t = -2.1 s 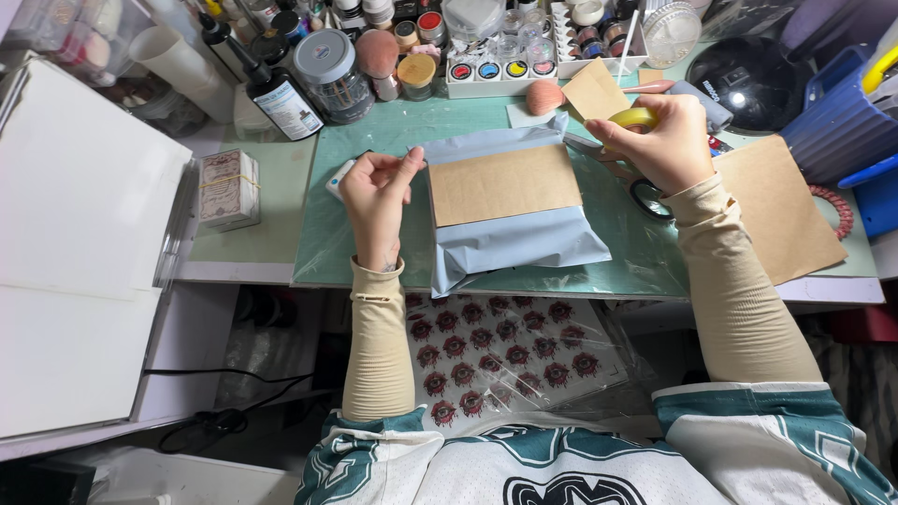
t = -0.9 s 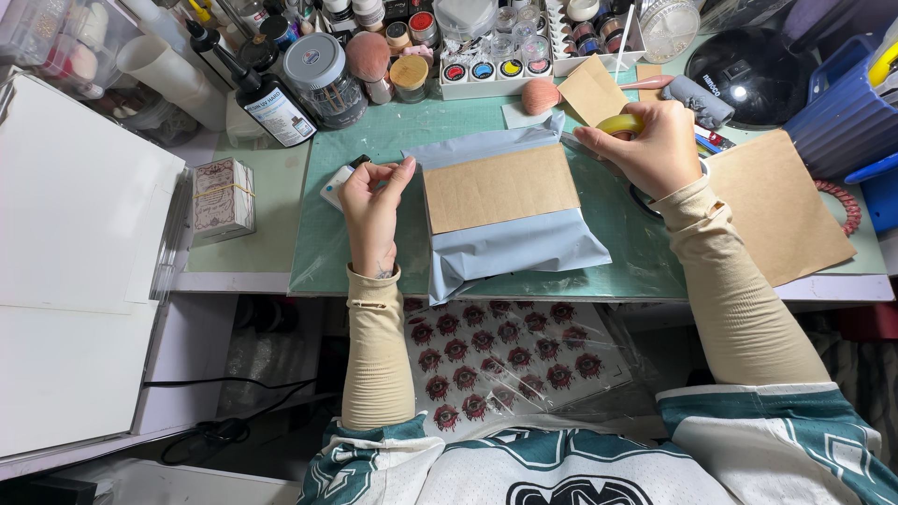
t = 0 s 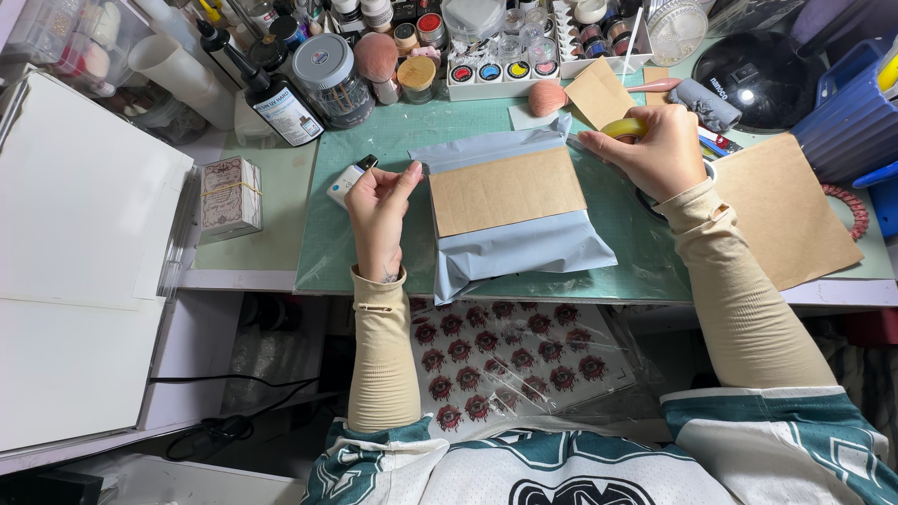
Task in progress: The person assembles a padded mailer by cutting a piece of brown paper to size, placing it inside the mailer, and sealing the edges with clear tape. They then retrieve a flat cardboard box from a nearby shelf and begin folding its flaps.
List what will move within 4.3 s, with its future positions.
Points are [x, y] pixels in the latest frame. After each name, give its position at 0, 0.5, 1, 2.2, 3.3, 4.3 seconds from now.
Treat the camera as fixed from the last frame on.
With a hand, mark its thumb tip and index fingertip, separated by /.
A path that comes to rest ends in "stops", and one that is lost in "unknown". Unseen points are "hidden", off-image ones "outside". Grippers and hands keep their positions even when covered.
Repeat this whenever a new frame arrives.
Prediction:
yellowish roll of clear tape: [623, 129] [623, 129] [614, 137] [610, 148] [607, 109] [568, 80]
scissors with blue-gray handles: [645, 198] [645, 198] [645, 198] [645, 198] [651, 169] [629, 158]
large brown paper sheet: [784, 212] [784, 212] [784, 212] [784, 212] [784, 212] [769, 259]
left hand: [415, 167]/[405, 183] [418, 171]/[406, 189] [420, 174]/[410, 191] [605, 140]/[600, 143] [594, 130]/[599, 111] [568, 104]/[565, 89]
right hand: [584, 139]/[606, 134] [582, 140]/[607, 138] [578, 147]/[614, 147] [613, 120]/[621, 140] [660, 198]/[686, 181] [634, 192]/[669, 190]

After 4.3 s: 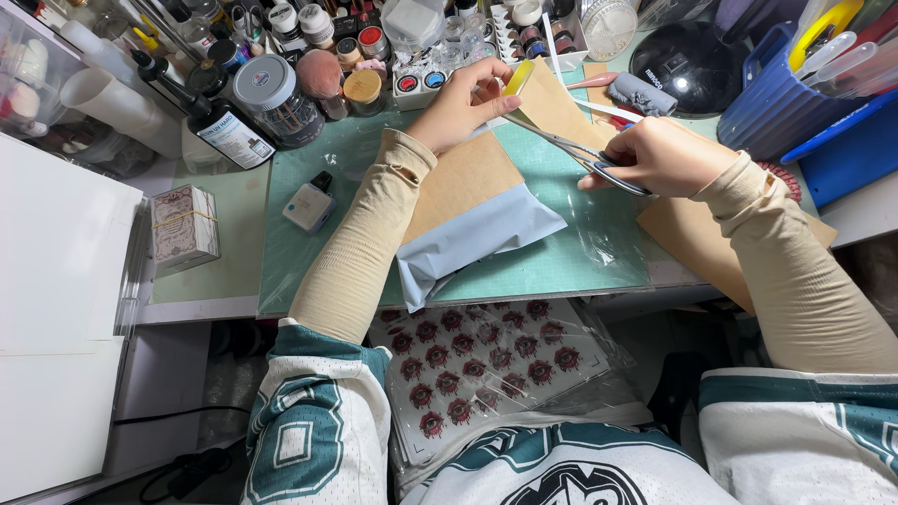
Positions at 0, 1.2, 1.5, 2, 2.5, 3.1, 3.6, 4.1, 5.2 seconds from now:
yellowish roll of clear tape: [518, 80] [489, 12] [488, 3] [539, 75] [519, 147] [517, 187] [578, 127] [579, 141] [575, 143]
scissors with blue-gray handles: [578, 151] [569, 174] [565, 184] stops
large brown paper sheet: [709, 238] [703, 206] stops
left hand: [521, 103]/[516, 89] [489, 44]/[485, 19] [490, 37]/[486, 4] [436, 84]/[478, 69] [448, 176]/[497, 202] [457, 202]/[471, 217] [380, 237]/[391, 251] [384, 245]/[393, 259] [383, 244]/[392, 260]
right hand: [593, 183]/[626, 178] [493, 121]/[494, 81] [523, 84]/[517, 65] [566, 68]/[541, 72] [549, 135]/[531, 130] [572, 189]/[511, 181] [559, 133]/[552, 141] [553, 155]/[555, 158] [553, 157]/[551, 156]

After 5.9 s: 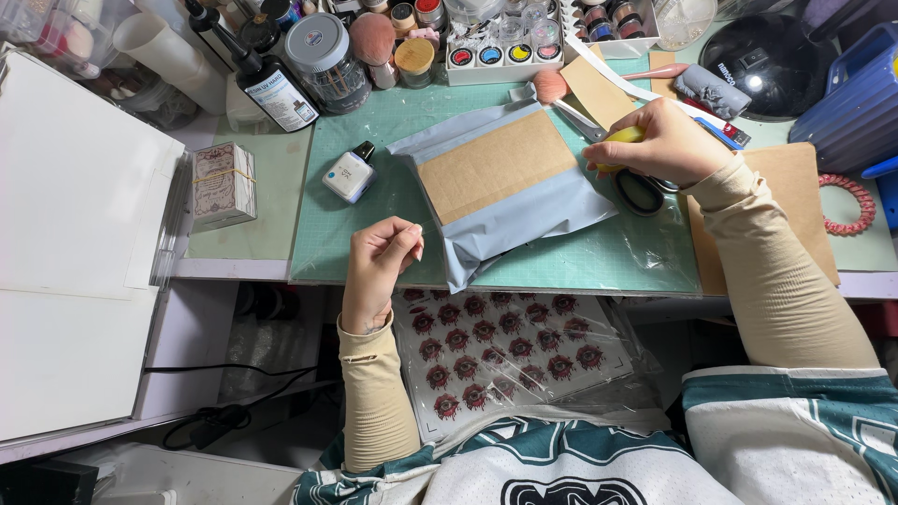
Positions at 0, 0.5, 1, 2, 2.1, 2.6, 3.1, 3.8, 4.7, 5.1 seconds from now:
gray-blue mailer with brown paper label: [502, 184] [502, 184] [502, 184] [502, 184] [502, 184] [505, 205] [503, 204] [491, 201] stops
yellowish roll of clear tape: [619, 143] [614, 149] [610, 149] [600, 152] [606, 148] [612, 145] [594, 106] [555, 82] [558, 70] [522, 45]
scissors with blue-gray handles: [626, 175] [626, 175] [626, 175] [626, 175] [626, 175] [626, 175] [627, 158] [662, 145] [656, 152] [628, 122]
large brown paper sheet: [772, 213] [772, 213] [772, 213] [772, 213] [772, 213] [772, 213] [772, 213] [772, 213] [780, 226] [716, 225]
left hand: [414, 227]/[421, 243] [433, 232]/[433, 244] [434, 232]/[425, 241] [509, 148]/[506, 120] [601, 150]/[600, 128] [591, 156]/[589, 144] [592, 135]/[587, 114] [559, 105]/[558, 87] [559, 91]/[555, 90] [523, 48]/[525, 50]
right hand: [593, 156]/[591, 156] [586, 165]/[590, 165] [581, 164]/[588, 164] [572, 166]/[580, 166] [573, 160]/[579, 160] [629, 141]/[647, 120] [633, 174]/[642, 172] [672, 194]/[682, 163] [656, 176]/[662, 172] [636, 139]/[643, 110]

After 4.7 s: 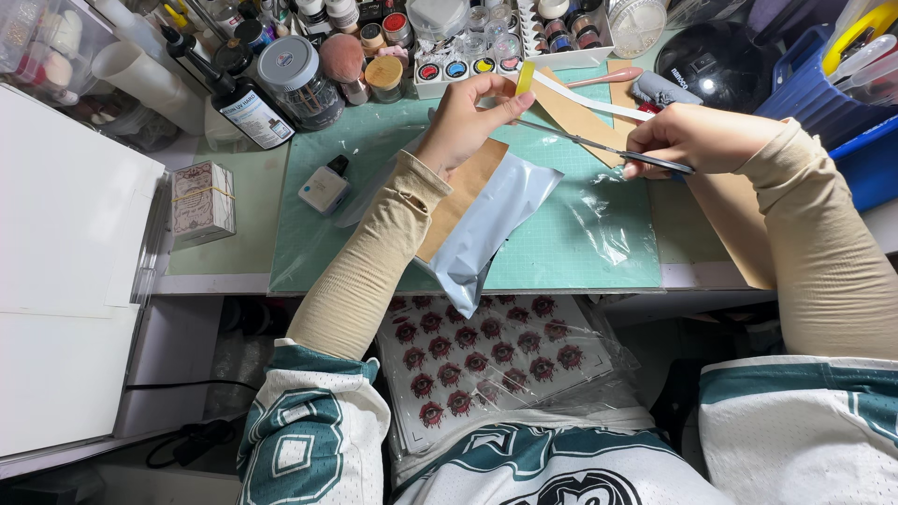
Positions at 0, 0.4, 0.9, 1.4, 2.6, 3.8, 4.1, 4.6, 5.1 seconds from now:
gray-blue mailer with brown paper label: [469, 208] [469, 208] [472, 209] [474, 209] [459, 209] [483, 181] [484, 155] [462, 164] [483, 177]
yellowish roll of clear tape: [525, 80] [490, 57] [493, 58] [491, 58] [358, 235] [348, 217] stops
scissors with blue-gray handles: [617, 153] [589, 125] [623, 141] stops
large brown paper sheet: [735, 217] [679, 221] [694, 198] stops
left hand: [527, 100]/[525, 98] [491, 60]/[494, 62] [496, 63]/[500, 63] [498, 61]/[502, 60] [365, 256]/[373, 220] [426, 147]/[408, 152] [419, 143]/[388, 115] [364, 120]/[372, 133] [386, 131]/[334, 121]
right hand: [627, 177]/[634, 173] [607, 142]/[612, 114] [508, 132]/[518, 146] [514, 146]/[527, 159] [541, 196]/[541, 146] [532, 119]/[521, 101] [557, 112]/[570, 53] [575, 108]/[566, 90] [554, 94]/[542, 97]

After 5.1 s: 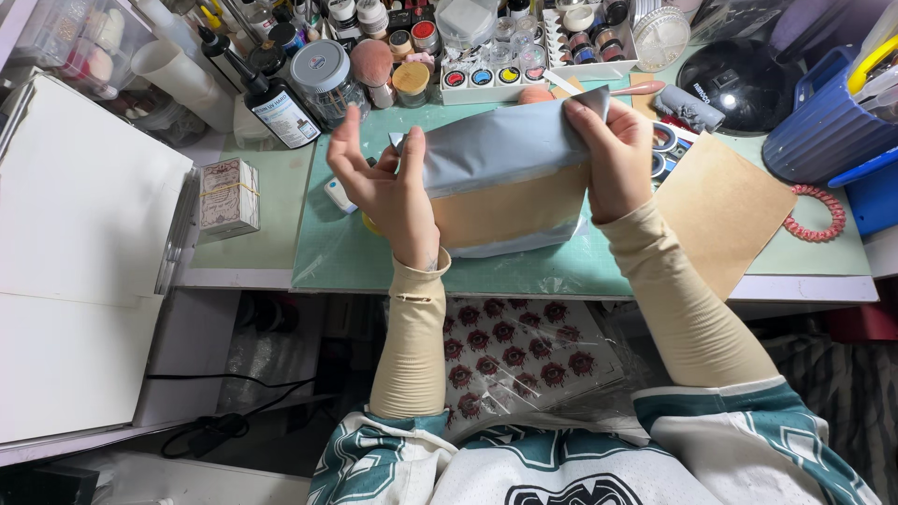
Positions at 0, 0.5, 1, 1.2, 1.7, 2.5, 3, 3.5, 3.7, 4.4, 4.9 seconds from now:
gray-blue mailer with brown paper label: [502, 182] [529, 179] [519, 194] [518, 193] [505, 202] [503, 183] [511, 178] [507, 163] [494, 162] [471, 144] [524, 176]
left hand: [410, 134]/[360, 123] [532, 214]/[531, 168] [512, 219]/[483, 143] [506, 219]/[480, 142] [505, 223]/[488, 129] [441, 153]/[433, 133] [445, 158]/[423, 130] [426, 164]/[400, 136] [402, 160]/[393, 131] [446, 232]/[412, 198] [417, 246]/[417, 232]
right hand: [576, 104]/[563, 107] [592, 111]/[577, 114] [583, 120]/[589, 113] [611, 102]/[646, 55] [496, 213]/[491, 153] [557, 120]/[545, 115] [578, 104]/[564, 86] [596, 91]/[568, 85] [586, 116]/[562, 78] [581, 178]/[560, 153] [605, 197]/[591, 191]

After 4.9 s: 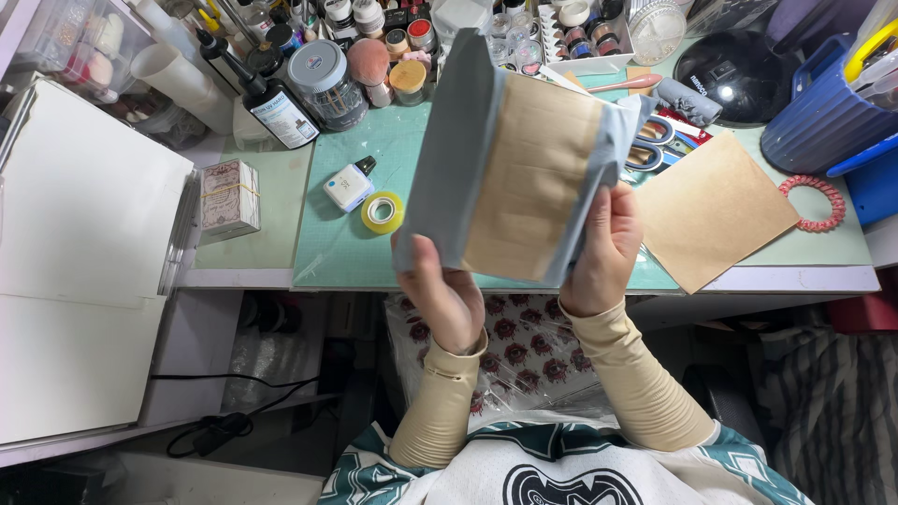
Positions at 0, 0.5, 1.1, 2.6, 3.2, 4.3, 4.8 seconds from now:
gray-blue mailer with brown paper label: [522, 171] [564, 193] [527, 217] [509, 194] [498, 184] stops
yellowish roll of clear tape: [382, 212] [382, 212] [382, 212] [382, 212] [383, 209] [505, 239] [538, 249]
left hand: [417, 243]/[416, 230] [389, 169]/[433, 141] [420, 168]/[438, 166] [492, 208]/[473, 165] [401, 222]/[389, 207] [481, 251]/[514, 241] [498, 255]/[483, 231]
right hand: [604, 191]/[590, 186] [654, 213]/[650, 209] [626, 214]/[623, 194] [513, 150]/[518, 118] [603, 197]/[585, 177] [545, 268]/[530, 234] [588, 272]/[558, 254]

